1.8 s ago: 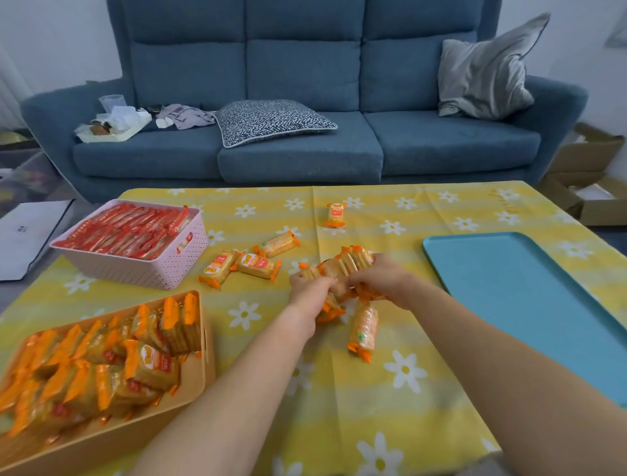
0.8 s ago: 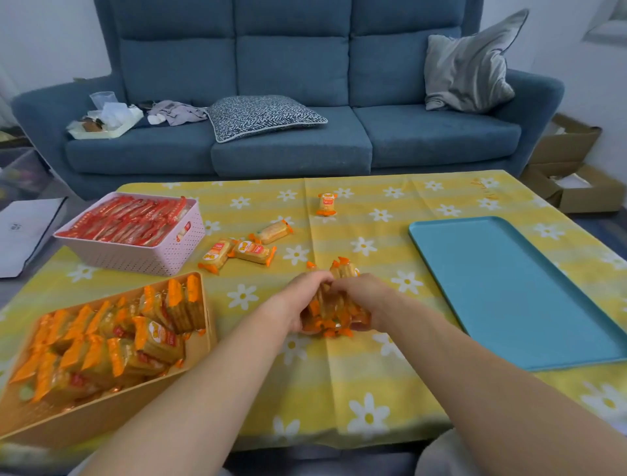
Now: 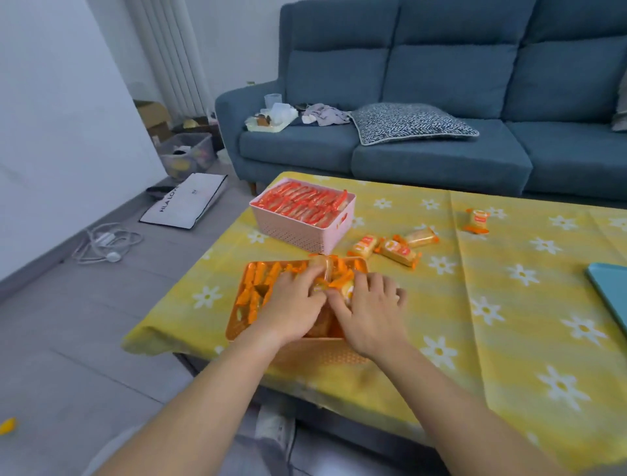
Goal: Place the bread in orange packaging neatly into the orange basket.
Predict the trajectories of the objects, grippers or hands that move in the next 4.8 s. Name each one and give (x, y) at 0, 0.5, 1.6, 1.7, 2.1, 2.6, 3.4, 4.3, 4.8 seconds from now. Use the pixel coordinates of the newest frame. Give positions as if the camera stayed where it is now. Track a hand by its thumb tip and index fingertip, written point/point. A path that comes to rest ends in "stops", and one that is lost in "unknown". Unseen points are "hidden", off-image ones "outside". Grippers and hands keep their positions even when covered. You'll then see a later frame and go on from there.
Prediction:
bunch of orange-wrapped bread packs: (331, 290) (319, 312) hidden hidden hidden hidden hidden hidden hidden
left hand: (322, 289)/(322, 269) (311, 296)/(304, 286) (241, 330)/(250, 317) (242, 334)/(254, 322) (257, 309)/(268, 303) (249, 302)/(257, 292) (269, 309)/(270, 305) (262, 321)/(275, 287) (297, 314)/(300, 306)
right hand: (331, 290)/(354, 277) (325, 293)/(322, 273) (310, 261)/(317, 241) (305, 272)/(316, 248) (296, 246)/(302, 238) (253, 312)/(260, 309) (316, 269)/(320, 279) (281, 314)/(270, 323) (319, 308)/(320, 291)

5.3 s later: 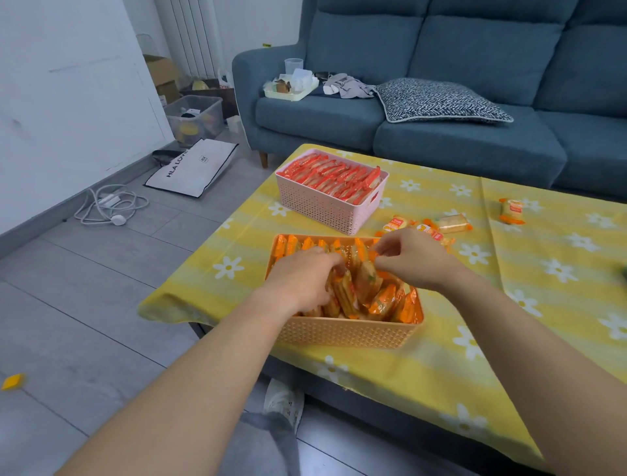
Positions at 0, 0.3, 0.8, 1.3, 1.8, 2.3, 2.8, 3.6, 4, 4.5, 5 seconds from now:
left hand: (327, 293)/(343, 267) (326, 285)/(338, 255) (349, 302)/(341, 254) (339, 284)/(334, 254) (305, 276)/(311, 269) (315, 295)/(317, 296) (319, 291)/(321, 288) (345, 296)/(343, 297) (340, 288)/(343, 292) (335, 283)/(353, 274) (335, 271)/(350, 262)
right hand: (374, 262)/(372, 257) (376, 267)/(377, 266) (381, 277)/(386, 264) (393, 223)/(394, 209) (326, 280)/(342, 274) (345, 276)/(336, 281) (358, 287)/(367, 285) (415, 305)/(389, 315) (372, 267)/(383, 271) (371, 285)/(371, 282) (371, 301)/(360, 300)

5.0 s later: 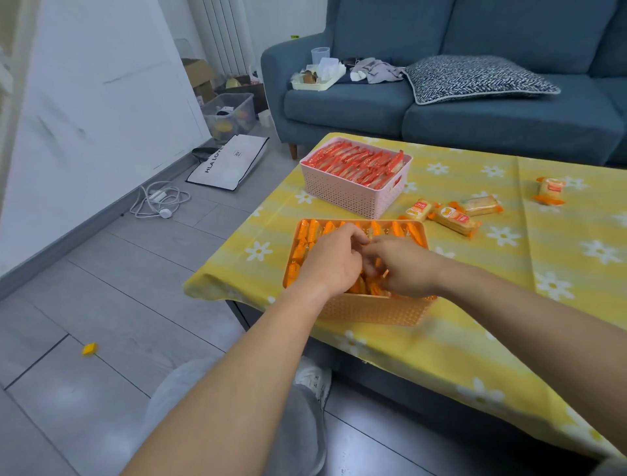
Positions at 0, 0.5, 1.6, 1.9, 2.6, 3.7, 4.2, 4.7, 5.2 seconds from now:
orange-wrapped bread pack: (417, 210) (417, 210) (480, 181) (548, 185) hidden hidden hidden hidden hidden
orange-wrapped bread pack: (456, 220) (454, 211) (539, 188) (566, 191) hidden hidden hidden hidden hidden
orange-wrapped bread pack: (550, 190) (550, 190) (582, 165) (591, 158) hidden hidden hidden hidden hidden
left hand: (352, 251)/(366, 242) (411, 236)/(416, 228) (495, 187)/(485, 184) (556, 181)/(556, 186) (388, 168)/(372, 174) (422, 209)/(410, 194) (381, 205)/(372, 186) (366, 199)/(352, 188) (370, 198)/(348, 183)
right hand: (387, 279)/(376, 277) (456, 222)/(455, 217) (518, 188)/(524, 189) (552, 181)/(560, 182) (400, 148)/(393, 180) (414, 247)/(411, 234) (417, 265)/(405, 261) (405, 272)/(399, 271) (412, 259)/(393, 259)

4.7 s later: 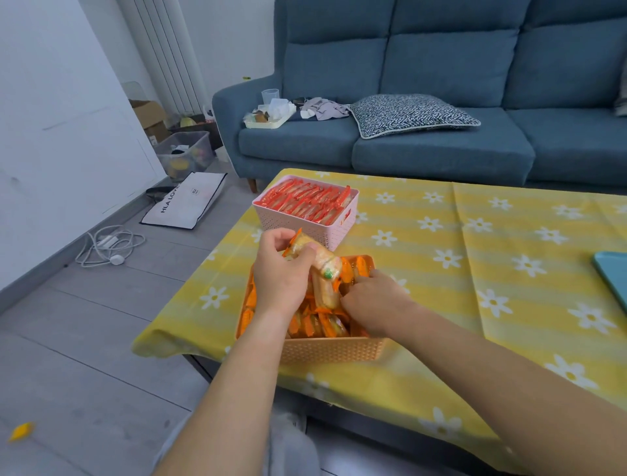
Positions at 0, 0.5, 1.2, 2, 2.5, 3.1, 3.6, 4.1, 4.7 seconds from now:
left hand: (311, 243)/(297, 233) (314, 242)/(293, 228) (338, 285)/(345, 271) (356, 298)/(358, 284) (331, 286)/(311, 271) (295, 255)/(270, 239) (334, 279)/(327, 249) (354, 307)/(341, 301) (350, 316)/(342, 299)
right hand: (359, 307)/(354, 306) (362, 295)/(346, 295) (393, 297)/(381, 287) (364, 303)/(370, 296) (358, 286)/(341, 257) (364, 279)/(358, 263) (365, 269)/(361, 271) (362, 305)/(381, 286) (376, 294)/(349, 289)

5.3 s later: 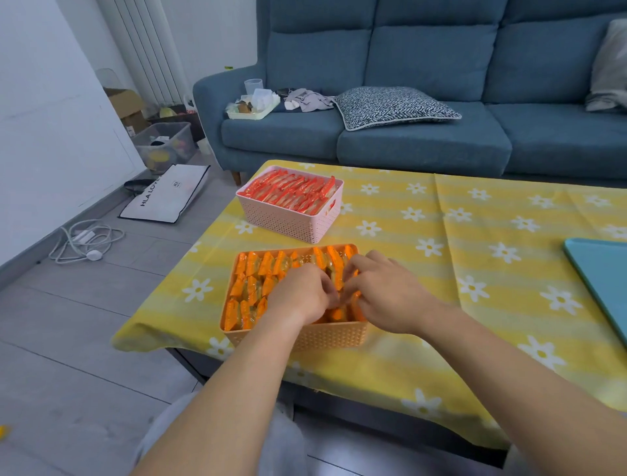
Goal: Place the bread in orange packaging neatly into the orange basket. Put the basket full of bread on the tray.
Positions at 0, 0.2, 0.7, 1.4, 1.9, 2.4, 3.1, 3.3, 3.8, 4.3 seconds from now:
orange plastic basket: (295, 298) (295, 298) (323, 286) (553, 256) (592, 268) (613, 274) outside stops
pink basket of red packets: (291, 201) (291, 201) (291, 201) (291, 201) (291, 201) (291, 201) (291, 201) (291, 201) (299, 210) (448, 233)
left hand: (339, 299)/(336, 304) (289, 265)/(289, 271) (273, 274)/(270, 286) (555, 240)/(554, 246) (616, 250)/(618, 253) outside (303, 215)/(299, 212) (253, 197)/(240, 196) (250, 193)/(255, 197) (393, 209)/(395, 219)
right hand: (356, 294)/(339, 303) (365, 299)/(347, 303) (385, 278)/(375, 270) outside outside outside (383, 215)/(390, 206) (336, 207)/(344, 201) (335, 199)/(330, 206) (547, 233)/(536, 242)

